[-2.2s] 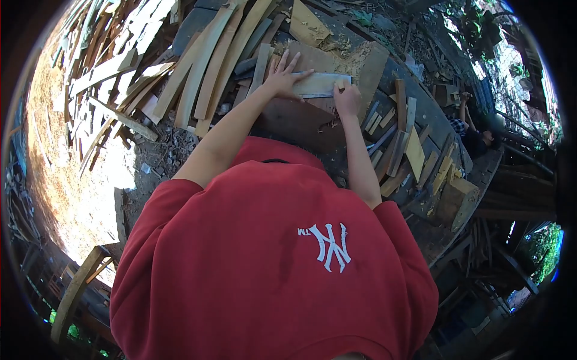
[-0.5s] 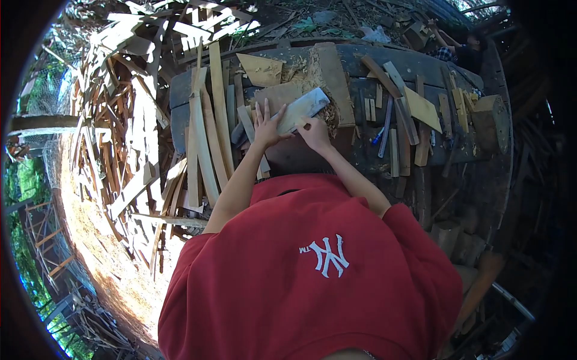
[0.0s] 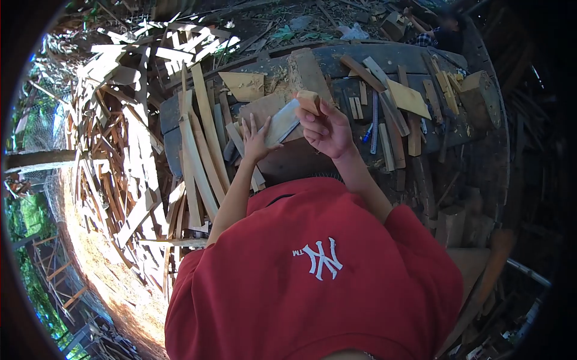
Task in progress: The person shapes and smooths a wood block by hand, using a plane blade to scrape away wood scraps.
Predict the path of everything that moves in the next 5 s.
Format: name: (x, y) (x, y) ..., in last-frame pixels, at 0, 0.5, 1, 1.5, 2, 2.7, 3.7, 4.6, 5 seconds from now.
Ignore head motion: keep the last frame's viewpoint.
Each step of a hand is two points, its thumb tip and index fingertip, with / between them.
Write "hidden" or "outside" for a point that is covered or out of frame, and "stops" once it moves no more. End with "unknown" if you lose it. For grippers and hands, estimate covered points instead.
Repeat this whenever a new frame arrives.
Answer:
small wood block: (308, 102) (336, 106) (291, 110) (284, 113) (293, 101) (287, 107) (298, 99) (302, 105) (283, 95)
right hand: (324, 98)/(295, 97) (353, 91)/(308, 105) (286, 114)/(288, 103) (281, 118)/(285, 111) (288, 105)/(293, 99) (284, 111)/(288, 107) (301, 92)/(295, 98) (323, 91)/(282, 90) (296, 91)/(275, 91)

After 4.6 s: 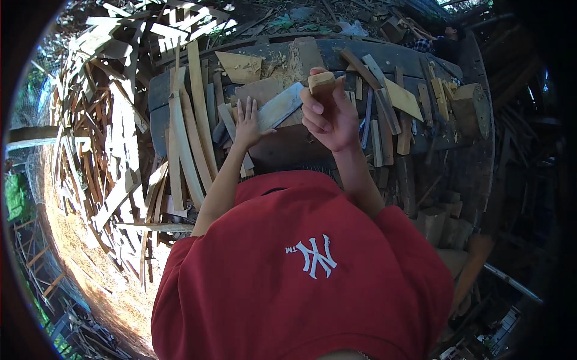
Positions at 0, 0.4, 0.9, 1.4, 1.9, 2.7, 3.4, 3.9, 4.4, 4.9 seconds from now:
small wood block: (322, 87) (298, 75) (298, 92) (290, 96) (292, 102) (303, 106) (283, 119) (299, 102) (292, 101) (267, 108)
right hand: (345, 77)/(305, 69) (313, 73)/(290, 70) (290, 93)/(292, 90) (289, 97)/(288, 93) (289, 108)/(288, 103) (295, 108)/(296, 102) (280, 121)/(279, 115) (290, 107)/(290, 102) (284, 107)/(284, 102) (263, 114)/(264, 112)

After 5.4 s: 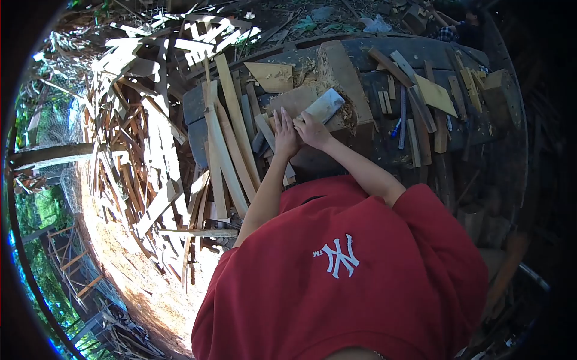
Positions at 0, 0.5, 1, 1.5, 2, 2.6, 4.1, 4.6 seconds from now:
small wood block: (301, 120) (314, 97) (348, 102) (318, 103) (309, 112) (329, 99) (349, 127) (339, 113)
flat grey rectangular blade: (316, 112) (312, 119) (313, 118) (314, 118) (315, 118) (313, 118) (335, 119) (335, 119)
right hand: (296, 127)/(297, 122) (317, 96)/(310, 103) (367, 103)/(341, 101) (321, 104)/(315, 105) (307, 115)/(314, 109) (321, 103)/(328, 101) (367, 131)/(340, 110) (360, 106)/(326, 111)

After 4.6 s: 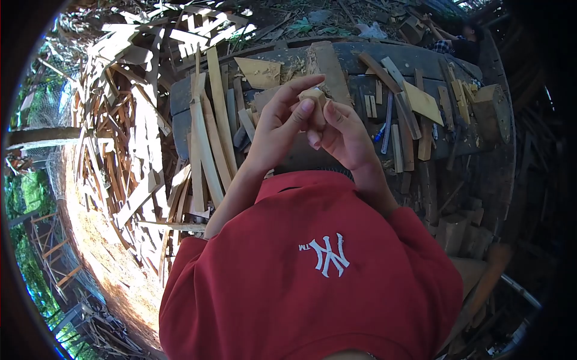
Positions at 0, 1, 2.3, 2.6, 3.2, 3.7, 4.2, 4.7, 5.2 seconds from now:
small wood block: (314, 104) (311, 112) (301, 119) (302, 123) (308, 120) (306, 116) (323, 109) (318, 107) (308, 100)
left hand: (308, 98)/(322, 87) (321, 119)/(318, 94) (280, 100)/(305, 75) (281, 102)/(303, 76) (287, 101)/(296, 72) (306, 130)/(272, 66) (323, 135)/(307, 89) (319, 124)/(304, 103) (287, 120)/(276, 103)
right hand: (335, 97)/(301, 102) (333, 101)/(298, 113) (341, 110)/(336, 103) (327, 119)/(324, 106) (322, 119)/(317, 103) (313, 134)/(323, 93) (323, 124)/(329, 93) (324, 120)/(314, 92) (314, 100)/(303, 97)

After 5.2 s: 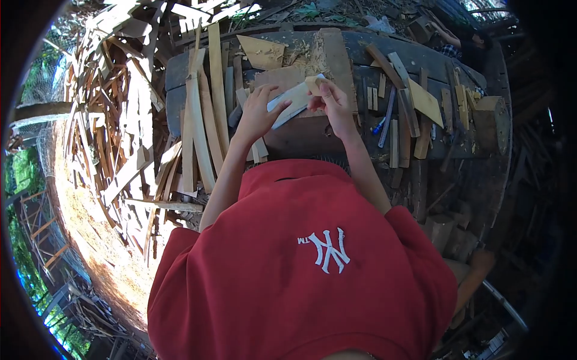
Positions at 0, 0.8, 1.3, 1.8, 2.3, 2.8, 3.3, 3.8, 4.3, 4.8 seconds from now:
small wood block: (315, 85) (318, 84) (298, 100) (307, 95) (360, 101) (369, 119) (372, 119) (372, 119) (366, 117) (360, 115)
flat grey rectangular blade: (294, 101) (292, 100) (293, 100) (294, 100) (294, 100) (289, 99) (246, 38) (275, 53) (272, 47) (275, 62)
left hand: (289, 104)/(279, 85) (281, 123)/(271, 96) unknown
right hand: (322, 86)/(309, 81) (310, 87)/(313, 83) (293, 101)/(297, 100) (300, 97)/(303, 93) (353, 91)/(358, 88) (365, 111)/(371, 108) (368, 110)/(373, 107) (369, 111)/(373, 107) (363, 111)/(367, 107) (356, 110)/(360, 106)

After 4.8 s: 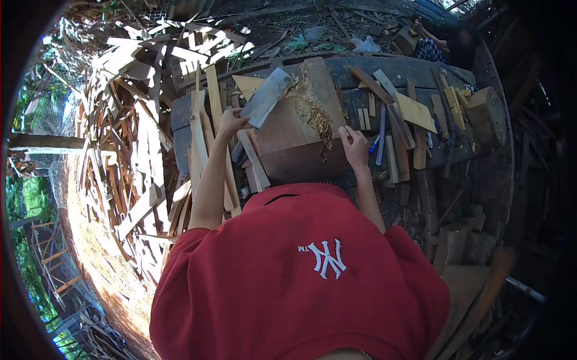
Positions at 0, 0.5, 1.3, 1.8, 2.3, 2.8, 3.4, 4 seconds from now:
small wood block: (348, 136) (331, 120) (313, 124) (304, 118) (303, 116) (289, 112) (277, 135) (277, 134)
flat grey rectangular blade: (265, 98) (285, 131) (272, 124) stops
left hand: (249, 117)/(250, 112) (260, 144)/(255, 131) (306, 141)/(306, 105) (293, 125)/(298, 105) (295, 122)/(302, 106) (273, 106)/(296, 93) (282, 139)/(280, 124) (274, 133)/(267, 120)
right hand: (343, 132)/(347, 127) (340, 120)/(327, 117) (315, 138)/(315, 106) (300, 134)/(321, 95) (305, 129)/(305, 109) (310, 123)/(318, 105) (369, 116)/(365, 105) (298, 134)/(294, 113)

